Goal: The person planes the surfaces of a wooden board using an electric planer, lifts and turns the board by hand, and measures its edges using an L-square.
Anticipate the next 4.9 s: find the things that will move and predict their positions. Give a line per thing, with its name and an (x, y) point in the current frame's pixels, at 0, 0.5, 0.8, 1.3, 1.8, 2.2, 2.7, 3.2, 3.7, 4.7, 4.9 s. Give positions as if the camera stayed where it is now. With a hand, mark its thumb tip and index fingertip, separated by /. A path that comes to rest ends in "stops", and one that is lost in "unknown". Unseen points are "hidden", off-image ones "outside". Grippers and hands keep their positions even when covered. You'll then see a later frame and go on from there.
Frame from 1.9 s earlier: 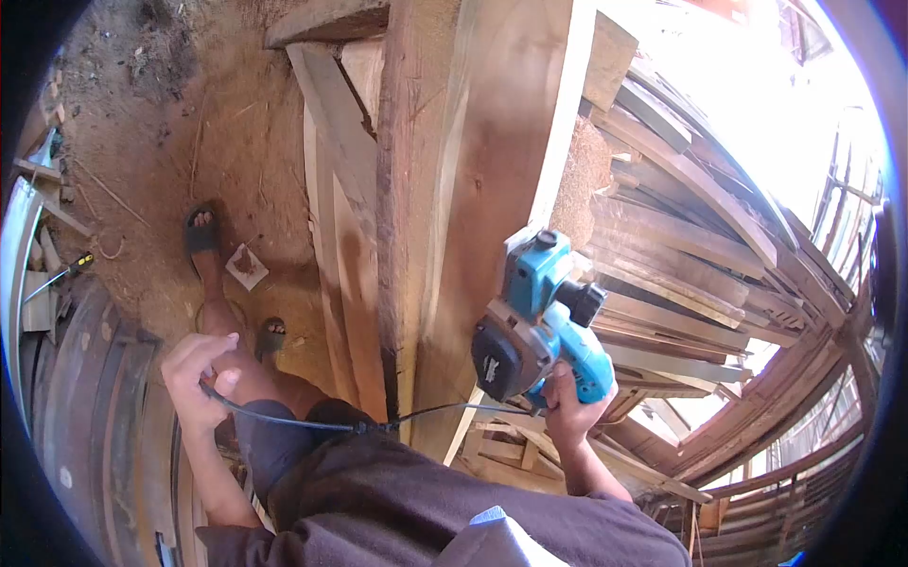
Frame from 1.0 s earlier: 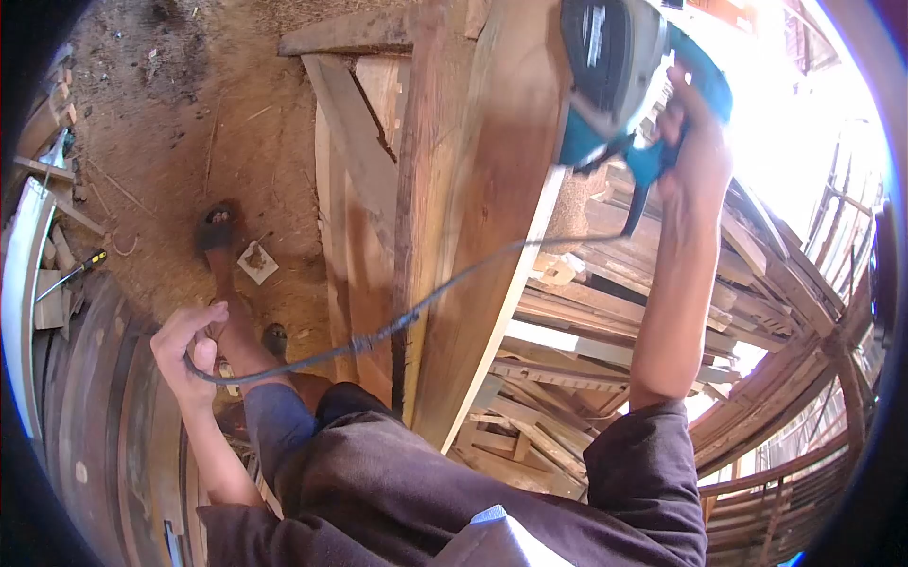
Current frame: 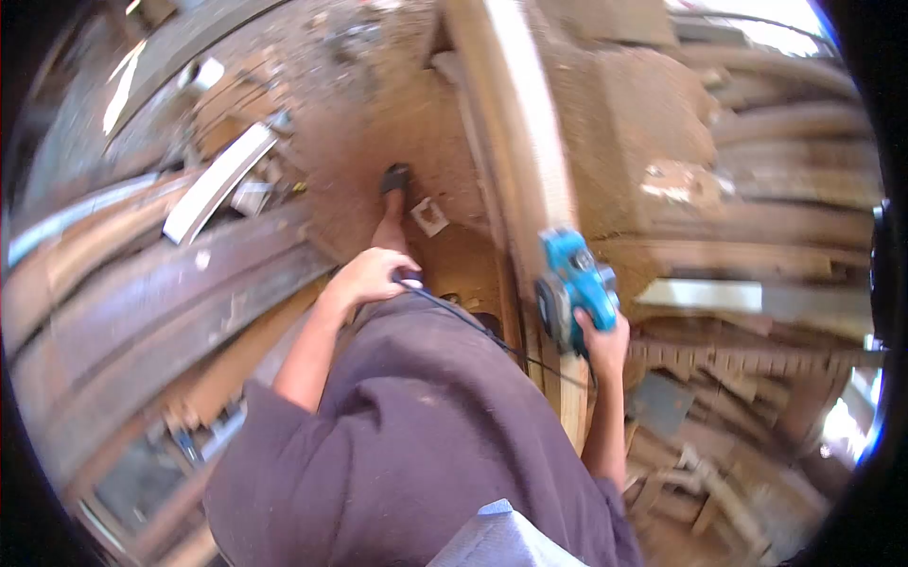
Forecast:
blue electric planer: (575, 291) (542, 343) (450, 266) (447, 251) (467, 268) (484, 312) (505, 336) (540, 187) (541, 183) (533, 123) (536, 125)
metal L-square: hidden (312, 242) (312, 242) (312, 242) (334, 261) (254, 330) (250, 181) outside outside outside (493, 1)
black power cord: (468, 318) (404, 333) (387, 307) (380, 276) (399, 298) (413, 285) (436, 263) (469, 233) (471, 181) (474, 137) hidden
left hand: (411, 285)/(412, 268) (376, 314)/(385, 293) (339, 306)/(345, 301) (328, 251)/(320, 251) (321, 259)/(323, 265) (206, 321)/(213, 304) (294, 206)/(307, 193) outside outside outside (467, 15)/(465, 11)
right hand: (578, 310)/(588, 304) (549, 358)/(559, 348) (456, 280)/(473, 271) (449, 264)/(462, 261) (471, 284)/(481, 283) (495, 334)/(502, 324) (507, 362)/(518, 347) (537, 210)/(551, 212) (542, 210)/(558, 207) (529, 144)/(547, 150) (533, 149)/(549, 153)

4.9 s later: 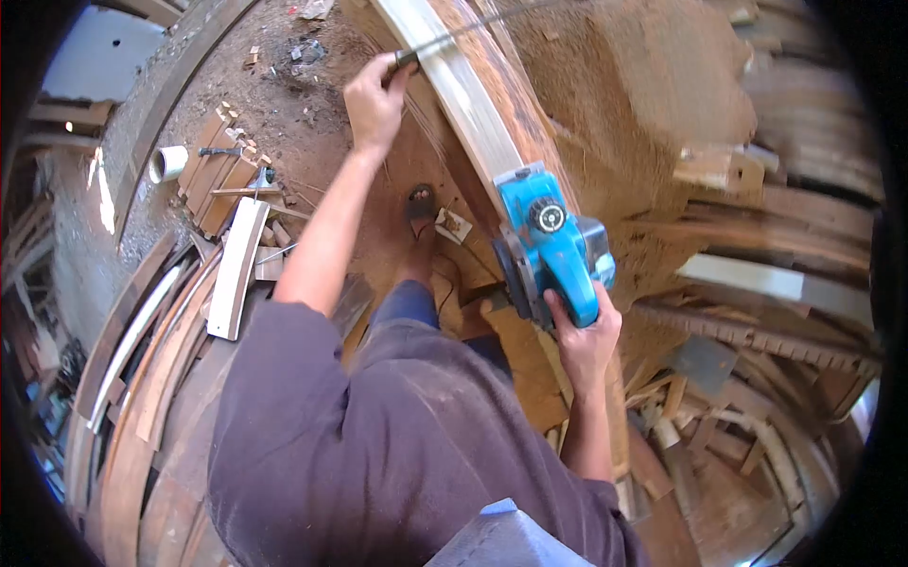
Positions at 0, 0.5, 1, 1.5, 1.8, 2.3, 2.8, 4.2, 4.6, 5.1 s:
blue electric planer: (550, 247) (606, 403) (613, 416) (616, 439) (609, 475) (606, 501) (606, 508) (612, 495) (626, 509) (621, 501)
metal L-square: (443, 38) (531, 210) (550, 259) (603, 388) (603, 384) (618, 454) (611, 465) (606, 481) (575, 488) (566, 507)
left hand: (413, 65)/(408, 57) (501, 235)/(496, 226) (523, 283)/(513, 279) (576, 397)/(574, 393) (575, 395)/(570, 391) (597, 458)/(595, 455) (593, 471)/(588, 469) (599, 485)/(597, 484) (576, 491)/(578, 486) (567, 507)/(570, 504)
right hand: (549, 299)/(570, 286) (596, 434)/(607, 426) (605, 444)/(614, 435) (610, 463)/(615, 456) (603, 490)/(604, 484) (601, 512)/(603, 508) (600, 518)/(603, 515) (604, 507)/(611, 502) (632, 515)/(630, 510) (619, 507)/(623, 503)

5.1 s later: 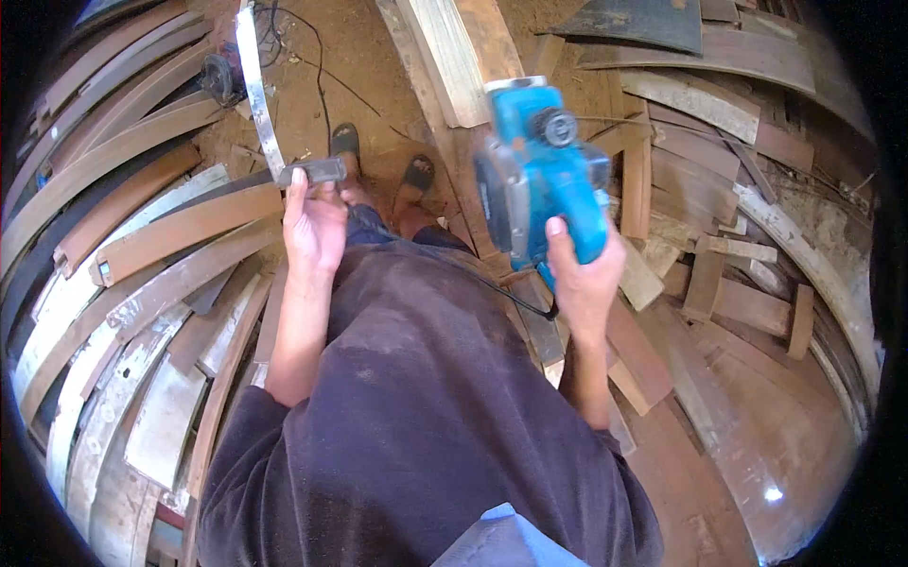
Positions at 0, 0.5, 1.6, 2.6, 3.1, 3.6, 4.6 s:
blue electric planer: (542, 173) (495, 109) outside hidden hidden hidden hidden
metal L-square: (267, 130) (228, 111) outside hidden hidden hidden hidden
black power cord: (508, 293) (362, 210) (240, 1) outside hidden hidden hidden
left hand: (287, 173)/(303, 166) (251, 148)/(255, 150) (150, 5)/(156, 4) unknown
right hand: (547, 223)/(564, 218) (515, 148)/(535, 101) unknown

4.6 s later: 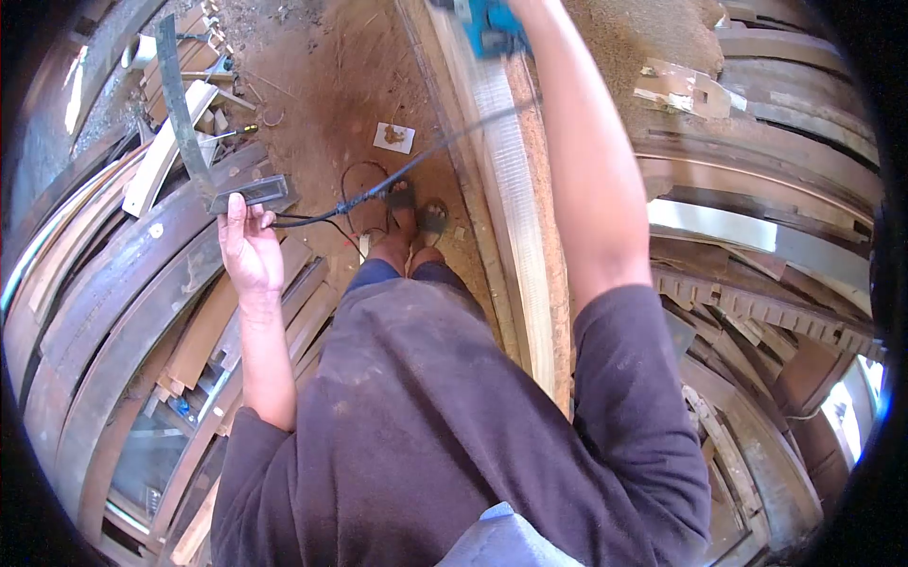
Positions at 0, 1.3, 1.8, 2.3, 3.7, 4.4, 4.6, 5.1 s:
blue electric planer: (485, 23) hidden outside outside outside (513, 32) (520, 78) (462, 171)
metal L-square: (191, 149) outside outside outside outside outside outside outside
black power cord: (366, 196) outside (288, 6) outside outside (434, 77) hidden hidden
left hand: (229, 202)/(230, 195) outside outside/(198, 1) outside outside outside outside outside

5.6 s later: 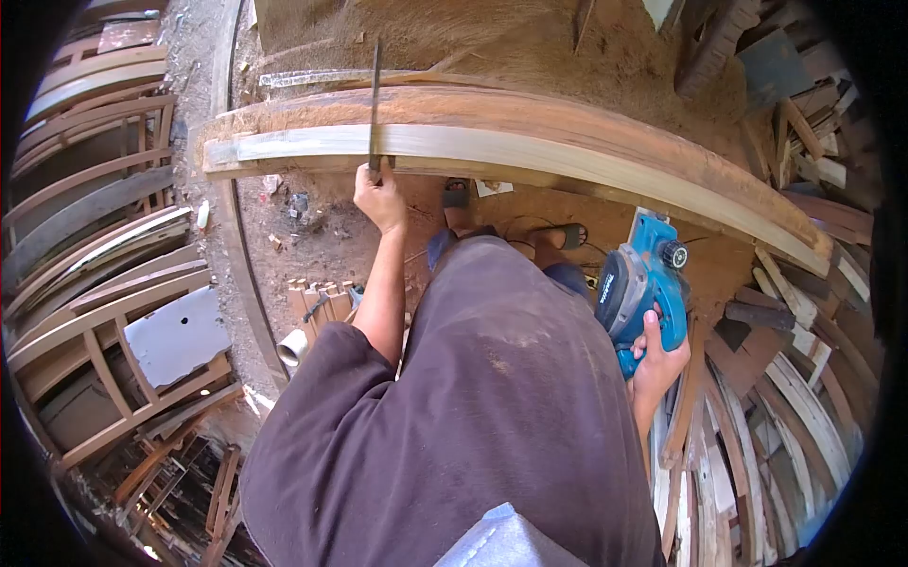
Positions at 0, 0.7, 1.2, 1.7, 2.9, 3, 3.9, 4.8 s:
blue electric planer: (643, 289) (730, 340) (783, 327) (817, 303) (830, 286) (831, 278) (821, 256) (819, 259)
metal L-square: (375, 120) (693, 188) (606, 142) (829, 256) (856, 287) (855, 283) (850, 270) (866, 273)
left hand: (385, 159)/(382, 170) (574, 185)/(566, 193) (553, 182)/(532, 196) (764, 246)/(756, 248) (805, 268)/(802, 270) (807, 269)/(804, 271) (818, 276)/(815, 276) (819, 265)/(815, 272)
right hand: (652, 311)/(657, 306) (748, 360)/(746, 356) (800, 339)/(797, 337) (831, 317)/(828, 314) (843, 296)/(842, 293) (843, 289)/(842, 288) (837, 271)/(836, 267) unknown

